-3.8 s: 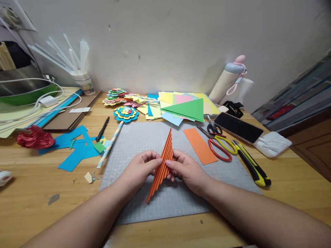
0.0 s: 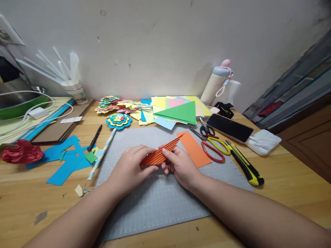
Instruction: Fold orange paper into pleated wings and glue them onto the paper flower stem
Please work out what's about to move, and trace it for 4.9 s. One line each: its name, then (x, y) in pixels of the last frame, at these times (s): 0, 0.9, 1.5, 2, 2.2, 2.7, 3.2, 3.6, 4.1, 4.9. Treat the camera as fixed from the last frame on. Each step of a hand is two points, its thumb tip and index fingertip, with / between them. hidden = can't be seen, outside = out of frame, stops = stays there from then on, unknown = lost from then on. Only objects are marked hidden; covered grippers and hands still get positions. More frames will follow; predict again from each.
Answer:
orange pleated paper: (160, 154) (158, 148) (155, 156) (156, 161) (154, 160) (155, 168) (155, 172) (158, 163) (156, 158) (156, 160)
left hand: (156, 165)/(159, 153) (154, 156)/(157, 150) (157, 157)/(154, 156) (161, 161)/(154, 165) (157, 159)/(152, 163) (158, 166)/(158, 173) (158, 173)/(158, 178) (161, 167)/(158, 168) (158, 163)/(155, 168) (159, 161)/(155, 168)
right hand: (162, 149)/(160, 149) (160, 153)/(157, 151) (159, 154)/(161, 153) (159, 157)/(159, 157) (160, 154)/(156, 155) (159, 164)/(150, 163) (158, 169)/(154, 169) (158, 162)/(156, 163) (158, 157)/(155, 159) (158, 159)/(155, 157)

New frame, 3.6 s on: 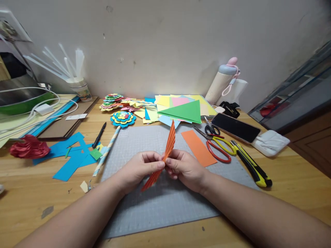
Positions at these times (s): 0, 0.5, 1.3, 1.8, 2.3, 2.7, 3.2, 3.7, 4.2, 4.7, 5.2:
left hand: (167, 165)/(163, 166) (164, 161)/(161, 167) (165, 159)/(160, 166) (165, 160)/(161, 167) (166, 162)/(162, 169) (168, 163)/(163, 170) (169, 162)/(164, 170) (168, 163)/(163, 170) (169, 167)/(163, 172) stops
right hand: (164, 160)/(162, 161) (164, 155)/(161, 157) (164, 157)/(161, 155) (164, 158)/(161, 158) (163, 161)/(164, 161) (163, 162)/(165, 161) (164, 162)/(164, 160) (163, 162)/(165, 161) (164, 166)/(165, 163) stops

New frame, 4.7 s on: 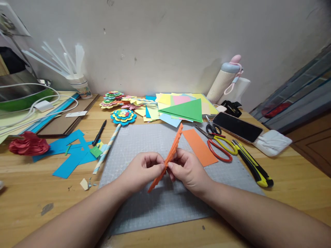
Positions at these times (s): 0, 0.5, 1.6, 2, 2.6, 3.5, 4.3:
left hand: (169, 168)/(164, 171) (167, 167)/(163, 172) (174, 164)/(169, 174) (174, 162)/(169, 174) (171, 167)/(171, 173) (168, 164)/(168, 170) (166, 161)/(166, 170)
right hand: (164, 165)/(167, 162) (165, 166)/(167, 163) (166, 165)/(169, 164) (166, 163)/(170, 163) (167, 162)/(170, 162) (167, 156)/(168, 164) (164, 162)/(166, 163)

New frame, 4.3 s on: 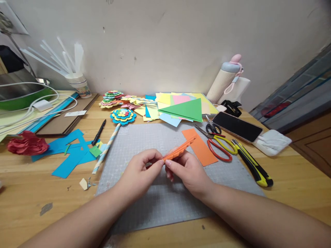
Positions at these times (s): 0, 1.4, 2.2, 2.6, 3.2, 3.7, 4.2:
left hand: (166, 161)/(166, 170) (170, 160)/(166, 159) (170, 162)/(165, 157) (170, 162)/(165, 157) (170, 162)/(166, 161) stops

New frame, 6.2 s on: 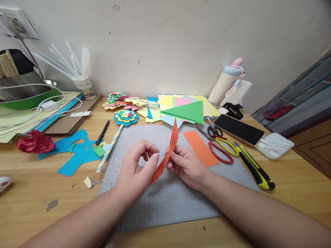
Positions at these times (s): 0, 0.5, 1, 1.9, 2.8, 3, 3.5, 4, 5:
orange pleated paper: (168, 156) (173, 145) (174, 147) (173, 147) (166, 160) (174, 151) (171, 154) (167, 159) (167, 160)
right hand: (170, 153)/(167, 154) (177, 143)/(178, 144) (177, 145)/(176, 145) (175, 146)/(172, 146) (171, 158)/(166, 159) (178, 149)/(174, 147) (176, 153)/(171, 152) (172, 154)/(168, 155) (170, 158)/(170, 160)

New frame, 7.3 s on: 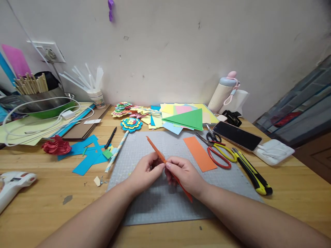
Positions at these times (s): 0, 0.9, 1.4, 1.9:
right hand: (165, 163)/(168, 174) (167, 165)/(164, 168) (167, 166)/(166, 170) (166, 163)/(162, 163)

